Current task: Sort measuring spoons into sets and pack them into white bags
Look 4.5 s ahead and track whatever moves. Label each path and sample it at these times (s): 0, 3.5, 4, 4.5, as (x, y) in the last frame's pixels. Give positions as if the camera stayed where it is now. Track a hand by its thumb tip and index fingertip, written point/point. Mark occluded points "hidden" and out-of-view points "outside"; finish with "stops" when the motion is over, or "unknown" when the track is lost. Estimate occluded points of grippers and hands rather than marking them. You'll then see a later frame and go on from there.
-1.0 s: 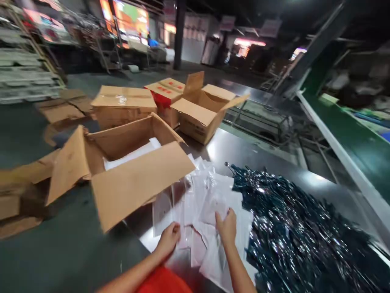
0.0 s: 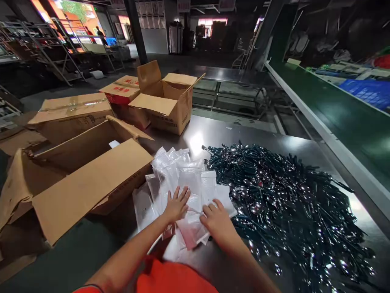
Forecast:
pile of filled white bags: (183, 195) (178, 167) (183, 167) (188, 167)
left hand: (185, 206)/(191, 192) (174, 185)/(164, 176) unknown

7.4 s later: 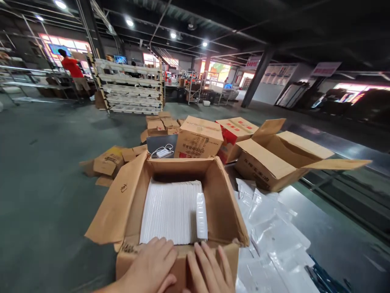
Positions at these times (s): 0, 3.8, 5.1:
large open cardboard box: (175, 218) (204, 214) (204, 214)
left hand: (169, 273)/(174, 261) outside/(199, 283) unknown

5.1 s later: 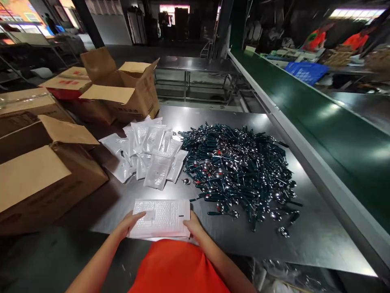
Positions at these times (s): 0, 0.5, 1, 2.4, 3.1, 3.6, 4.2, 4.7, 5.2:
bunch of teal-handled measuring spoons: hidden hidden hidden hidden (215, 198) (225, 200) (204, 204) (202, 211) (204, 210)
right hand: (181, 214)/(182, 213) (206, 211)/(204, 206) (218, 202)/(215, 196) (196, 194)/(197, 191) (210, 178)/(213, 181) (239, 181)/(241, 180) (209, 194)/(213, 189) (208, 206)/(208, 190) (198, 209)/(201, 197)

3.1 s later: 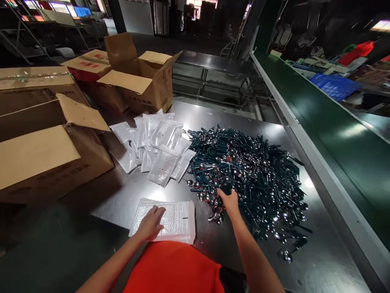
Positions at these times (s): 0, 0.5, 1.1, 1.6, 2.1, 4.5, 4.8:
bunch of teal-handled measuring spoons: (219, 208) (233, 213) (211, 215) (209, 223) (210, 222) (200, 227) (178, 210)
left hand: (159, 226)/(165, 211) (171, 216)/(172, 211) (187, 204)/(196, 208) (191, 210)/(195, 205) (189, 204)/(190, 213) unknown
right hand: (216, 185)/(219, 188) (252, 197)/(254, 196) (220, 206)/(222, 200) (218, 221)/(219, 202) (205, 220)/(208, 206) (203, 224)/(205, 209) (229, 198)/(223, 196)

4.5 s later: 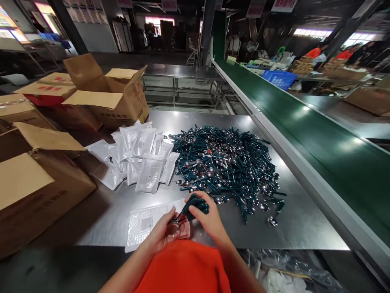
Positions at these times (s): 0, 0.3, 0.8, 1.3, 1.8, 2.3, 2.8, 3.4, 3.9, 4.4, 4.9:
bunch of teal-handled measuring spoons: (188, 212) (169, 207) (157, 210) (161, 209) (166, 200) (180, 211) (179, 204) (175, 197) (181, 200) stops
few teal-handled measuring spoons: hidden hidden hidden (209, 199) (200, 209) (189, 200) (197, 187) (191, 192) hidden hidden hidden
right hand: (189, 207)/(191, 196) (213, 183)/(209, 185) (206, 199)/(208, 200) (209, 200)/(211, 201) (207, 209)/(212, 217) (189, 202)/(198, 206) (195, 188)/(196, 190) (185, 200)/(184, 199) (180, 209)/(187, 202) (181, 209)/(185, 205) (175, 216)/(183, 207)

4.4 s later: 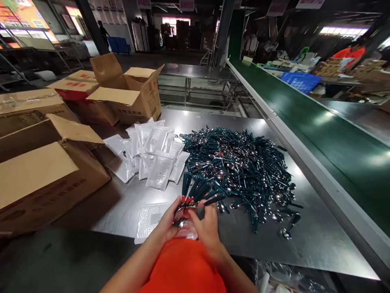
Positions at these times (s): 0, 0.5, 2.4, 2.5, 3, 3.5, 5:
bunch of teal-handled measuring spoons: (191, 201) (192, 200) (189, 210) (189, 211) (190, 212) (194, 213) (212, 219)
left hand: (183, 195)/(191, 202) (183, 196)/(190, 204) (182, 208)/(184, 213) (182, 208)/(184, 214) (186, 208)/(186, 213) (188, 209)/(188, 216) (193, 220)/(187, 217)
right hand: (192, 209)/(197, 206) (186, 215)/(194, 207) (206, 210)/(205, 194) (204, 210)/(201, 203) (201, 213)/(197, 201) (205, 208)/(202, 198) (223, 210)/(223, 216)

